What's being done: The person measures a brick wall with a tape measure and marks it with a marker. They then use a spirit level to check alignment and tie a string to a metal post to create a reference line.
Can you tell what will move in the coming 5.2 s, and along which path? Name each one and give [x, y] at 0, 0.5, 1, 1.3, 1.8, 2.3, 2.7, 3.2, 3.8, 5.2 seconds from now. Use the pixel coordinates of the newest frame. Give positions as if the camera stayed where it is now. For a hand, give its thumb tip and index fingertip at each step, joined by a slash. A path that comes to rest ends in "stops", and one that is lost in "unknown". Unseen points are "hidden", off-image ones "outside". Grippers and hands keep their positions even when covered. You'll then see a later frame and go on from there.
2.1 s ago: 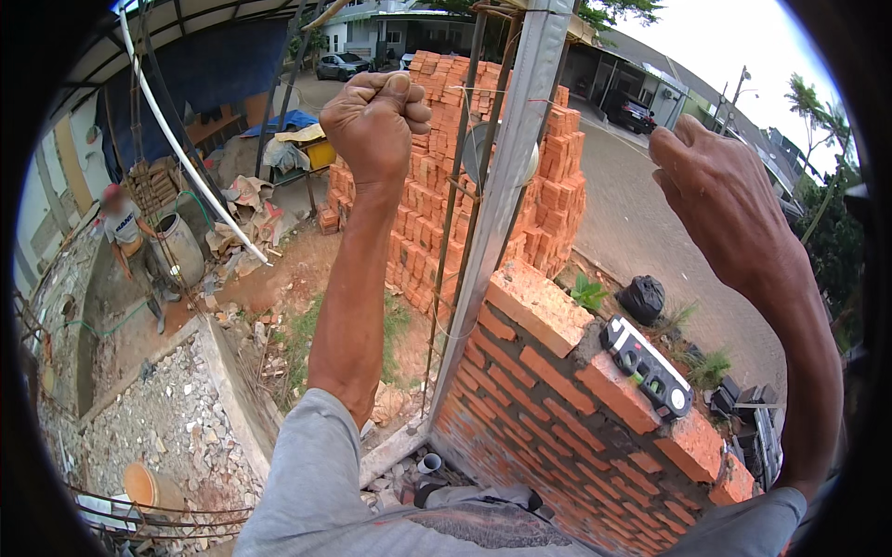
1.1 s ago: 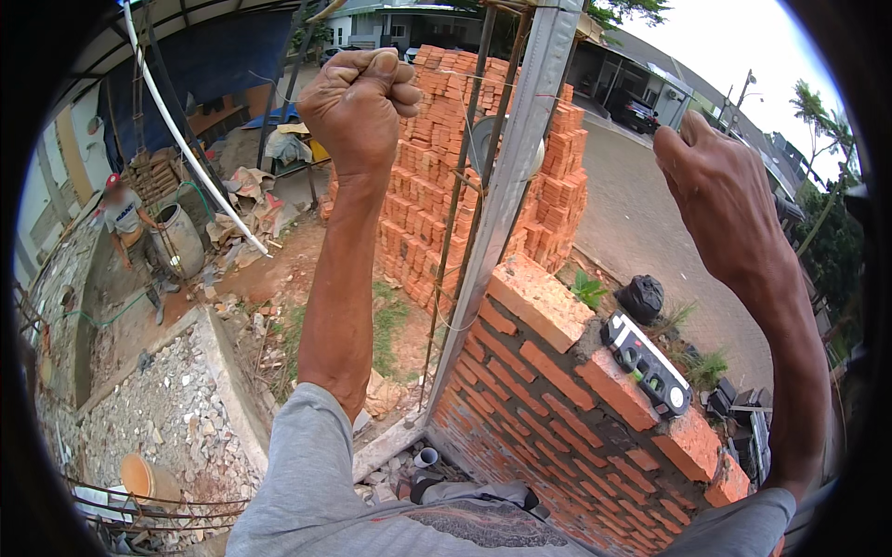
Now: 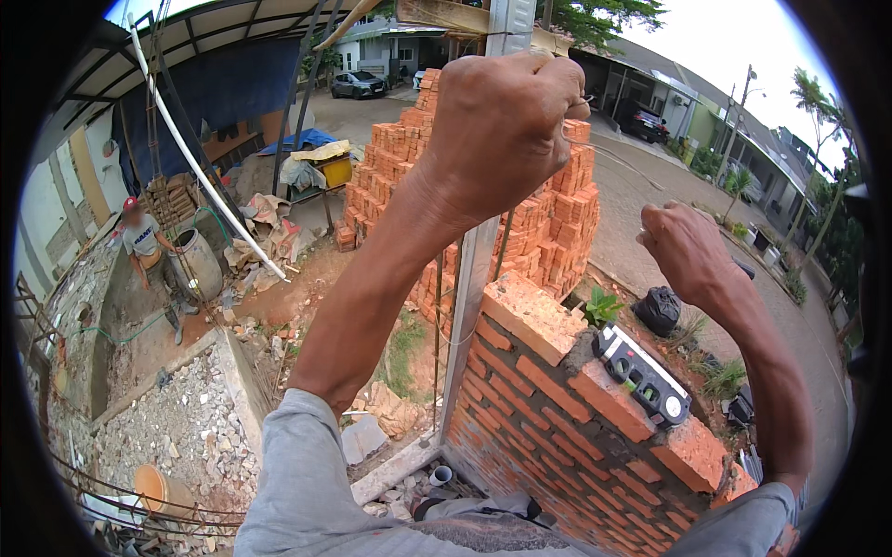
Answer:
black and silver spirit level: [643, 376] [643, 376] [643, 376] [643, 376] [643, 376] [643, 376] [643, 376] [643, 376] [643, 376] [673, 420]
thin white string: [605, 167] [670, 198] [607, 162] [518, 117] [511, 115] [508, 113] [510, 117] [508, 115] [516, 114] hidden
black marker with red end: [744, 269] [660, 116] [624, 185] [595, 183] [564, 176] [555, 172] [555, 174] [568, 176] hidden [723, 519]
left hand: [546, 99]/[568, 95] [572, 105]/[560, 102] [573, 89]/[563, 84] [475, 70]/[462, 62] [478, 130]/[459, 112] [479, 128]/[462, 120] [477, 128]/[463, 118] [478, 128]/[464, 123] [476, 139]/[458, 129] [490, 481]/[483, 482]
right hand: [644, 238]/[662, 234] [618, 101]/[613, 88] [592, 94]/[589, 109] [556, 94]/[556, 104] [532, 89]/[529, 94] [531, 89]/[531, 90] [533, 93]/[521, 96] [532, 99]/[524, 109] [568, 155]/[583, 155] [664, 473]/[698, 447]

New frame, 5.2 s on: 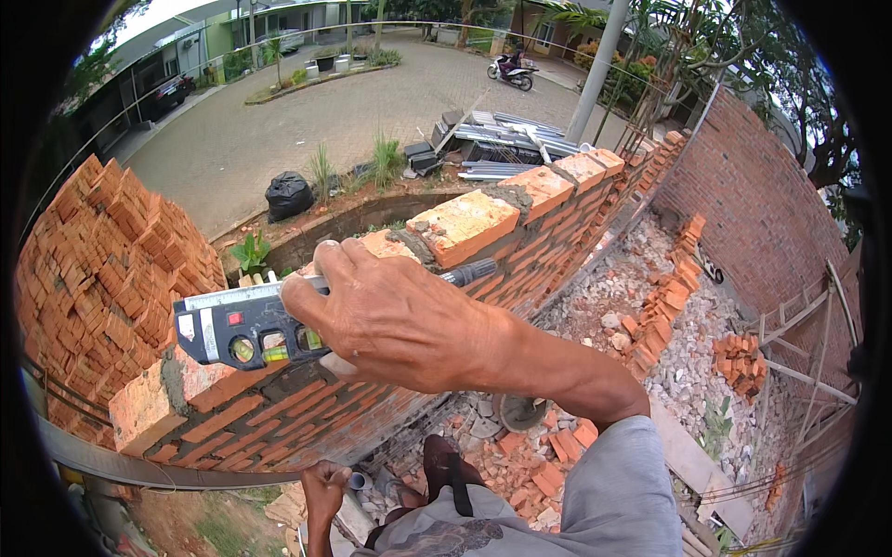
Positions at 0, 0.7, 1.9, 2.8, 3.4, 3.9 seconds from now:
black and silver spirit level: [265, 326] [550, 533] hidden hidden [658, 356] hidden
mortar bucket with wire handle: [520, 408] [520, 408] [518, 407] [628, 278] [654, 222] [664, 209]
wooden-handled trowel: hidden [558, 384] [549, 394] [644, 250] [658, 196] [671, 187]
left hand: [345, 472]/[346, 479] [414, 432]/[405, 426] [527, 410]/[528, 395] [637, 277]/[628, 275] [664, 214]/[659, 215] [669, 203]/[666, 205]
right hand: [345, 344]/[328, 292] [547, 525]/[552, 537] [456, 555]/outside [621, 389]/[622, 397] [655, 356]/[651, 364] [647, 313]/[646, 325]

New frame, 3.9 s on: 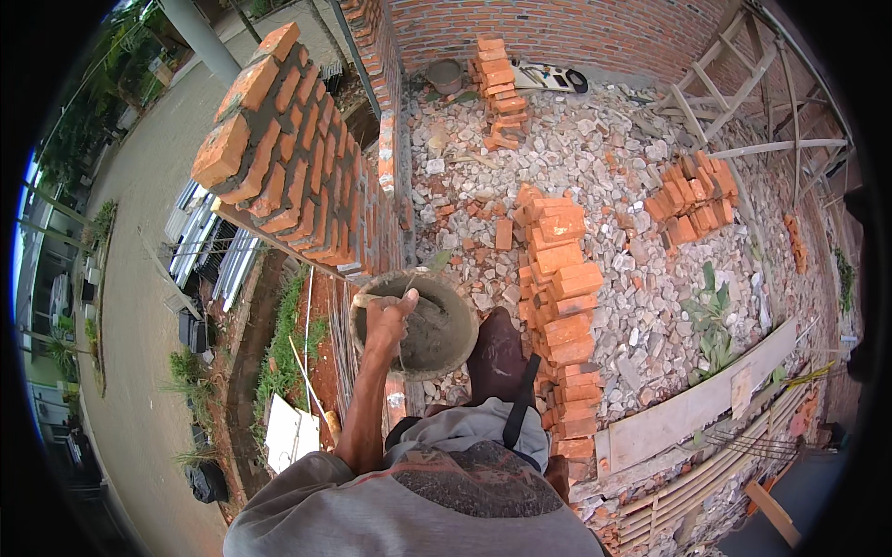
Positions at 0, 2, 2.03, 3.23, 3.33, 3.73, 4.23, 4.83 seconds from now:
black and silver spirit level: hidden [550, 93] [546, 93] [524, 79] stops
mortar bucket with wire handle: [414, 324] [457, 108] [459, 111] [463, 98] [458, 97] [442, 114] [442, 103] [442, 103]
wooden-handled trowel: [368, 302] [447, 88] [447, 91] [446, 91] [441, 92] [427, 111] stops
left hand: [411, 291]/[408, 310] [436, 82]/[443, 92] [436, 82]/[443, 94] [448, 89]/[451, 91] [447, 90]/[449, 94] [451, 114]/[442, 119] [497, 40]/[479, 38] [498, 38]/[477, 38]
right hand: [537, 458]/[547, 462] [551, 103]/[560, 108] [547, 103]/[556, 107] [585, 134]/[589, 135] [596, 142]/[601, 145] [571, 115]/[573, 119] [552, 116]/[554, 117] [515, 71]/[515, 76]

